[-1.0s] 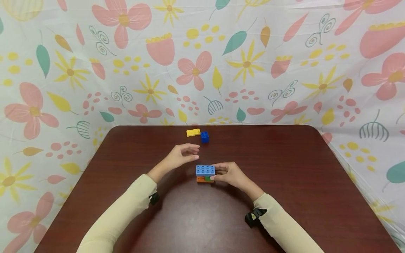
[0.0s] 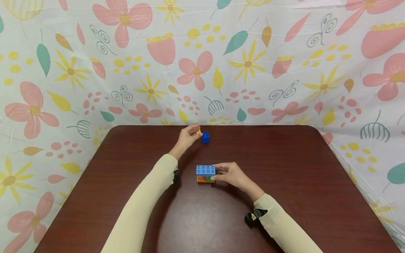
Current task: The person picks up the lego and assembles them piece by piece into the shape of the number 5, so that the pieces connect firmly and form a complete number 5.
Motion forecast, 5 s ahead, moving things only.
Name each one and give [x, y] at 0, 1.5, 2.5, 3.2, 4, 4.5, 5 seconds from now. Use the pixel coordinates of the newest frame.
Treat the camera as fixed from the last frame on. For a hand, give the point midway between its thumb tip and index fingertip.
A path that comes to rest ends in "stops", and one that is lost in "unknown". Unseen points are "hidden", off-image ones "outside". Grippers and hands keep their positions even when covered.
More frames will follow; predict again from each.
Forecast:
dark blue square lego brick: [206, 137] [206, 137] [205, 138] [201, 141] [201, 155] [199, 163] [200, 165]
left hand: [207, 129] [212, 135] [211, 137] [207, 139] [207, 154] [206, 162] [206, 164]

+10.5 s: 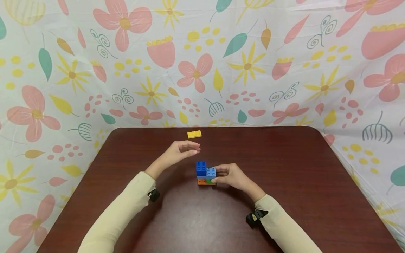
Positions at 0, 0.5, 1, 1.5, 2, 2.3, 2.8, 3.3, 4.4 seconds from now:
left hand: [204, 150] [198, 134] [193, 128] [196, 131] stops

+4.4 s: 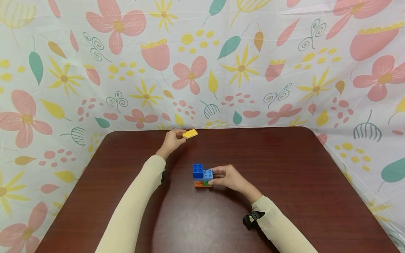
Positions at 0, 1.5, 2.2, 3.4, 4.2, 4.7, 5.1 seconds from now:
flat yellow lego plate: [190, 134] [198, 145] [201, 161] [203, 166] stops
left hand: [193, 135] [200, 147] [201, 162] [203, 171] stops

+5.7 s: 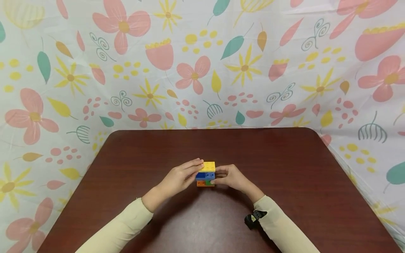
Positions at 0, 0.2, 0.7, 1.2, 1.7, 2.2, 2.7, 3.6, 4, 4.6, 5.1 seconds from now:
dark blue square lego brick: [201, 175] [201, 175] [201, 175] [201, 175] [201, 175] [200, 173] [199, 164] [201, 152] stops
flat yellow lego plate: [206, 167] [206, 166] [205, 167] [205, 167] [206, 167] [205, 164] [203, 154] [206, 145] [207, 145] [207, 147] [208, 149]
light blue, green and orange lego stack: [206, 180] [205, 180] [205, 180] [206, 180] [206, 181] [205, 180] [205, 174] [207, 166] stops
left hand: [207, 171] [207, 171] [207, 169] [206, 167] [206, 169] [204, 165] [203, 154] [205, 145] [206, 146] [206, 148] [207, 151]
right hand: [217, 177] [217, 177] [217, 177] [218, 178] [220, 179] [219, 178] [219, 171] [222, 164] stops

